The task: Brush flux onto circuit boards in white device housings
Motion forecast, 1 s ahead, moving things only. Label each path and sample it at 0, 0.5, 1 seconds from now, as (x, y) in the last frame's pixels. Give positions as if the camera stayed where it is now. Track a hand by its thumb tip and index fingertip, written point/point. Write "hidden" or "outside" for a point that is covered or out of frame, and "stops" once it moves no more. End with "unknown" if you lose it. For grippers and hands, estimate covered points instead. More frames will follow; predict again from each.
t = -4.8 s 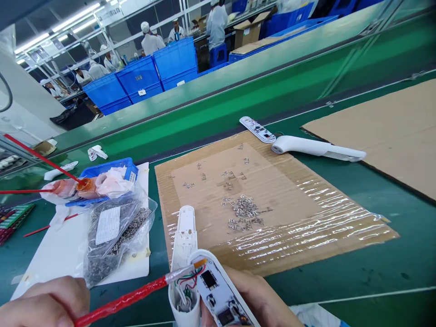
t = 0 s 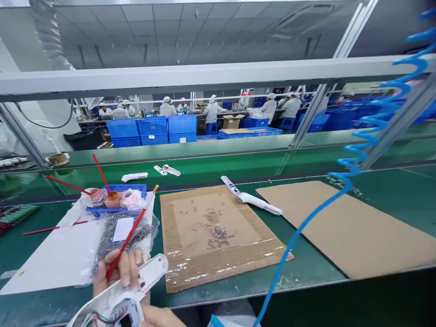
red-handled flux brush: (131, 233) (135, 225) (163, 191)
white device housing with circuit board: (119, 302) (118, 278) (149, 226)
left hand: (107, 266)/(116, 255) (121, 242)/(118, 244) (154, 202)/(150, 203)

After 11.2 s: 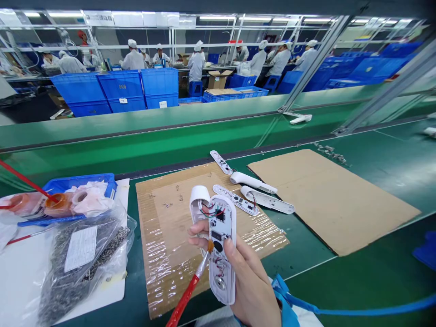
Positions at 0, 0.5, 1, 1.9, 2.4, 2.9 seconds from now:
red-handled flux brush: hidden hidden hidden (59, 262) (37, 287) hidden
white device housing with circuit board: (218, 241) (208, 251) (114, 301) (72, 309) outside hidden
right hand: (223, 228)/(199, 223) (214, 223)/(189, 234) (144, 289)/outside (182, 200)/(182, 202) (172, 218)/(168, 225) outside

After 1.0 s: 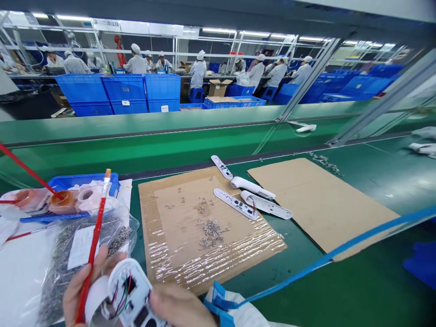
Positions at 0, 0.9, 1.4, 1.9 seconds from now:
red-handled flux brush: hidden (69, 257) (47, 281) hidden
white device housing with circuit board: (126, 295) (82, 303) (70, 326) hidden
right hand: (156, 283)/(124, 321) (184, 202)/(183, 205) (175, 219)/(171, 226) outside

